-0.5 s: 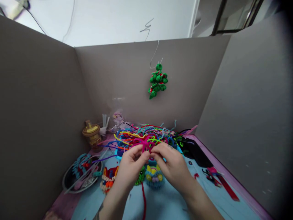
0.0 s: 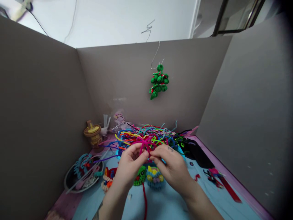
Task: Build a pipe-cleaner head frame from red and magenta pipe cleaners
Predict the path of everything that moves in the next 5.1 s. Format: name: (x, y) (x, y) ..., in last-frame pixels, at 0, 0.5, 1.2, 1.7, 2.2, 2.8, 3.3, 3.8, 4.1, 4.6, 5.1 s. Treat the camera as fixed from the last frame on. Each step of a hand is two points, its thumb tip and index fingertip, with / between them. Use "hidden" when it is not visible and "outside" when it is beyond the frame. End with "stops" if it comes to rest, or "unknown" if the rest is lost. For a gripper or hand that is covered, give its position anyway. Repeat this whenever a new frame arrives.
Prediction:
left hand: (149, 152)/(147, 147) (146, 152)/(145, 148) (146, 153)/(144, 146) (145, 151)/(141, 142) (143, 147)/(146, 145) (146, 149)/(146, 147) (146, 150)/(146, 148) (149, 151)/(147, 149) (148, 150)/(146, 149) (149, 153)/(147, 152) (147, 152)/(144, 151)
right hand: (154, 157)/(150, 158) (155, 154)/(153, 159) (155, 153)/(153, 157) (157, 154)/(154, 158) (155, 157)/(152, 161) (156, 152)/(152, 154) (156, 152)/(153, 155) (155, 152)/(152, 154) stops

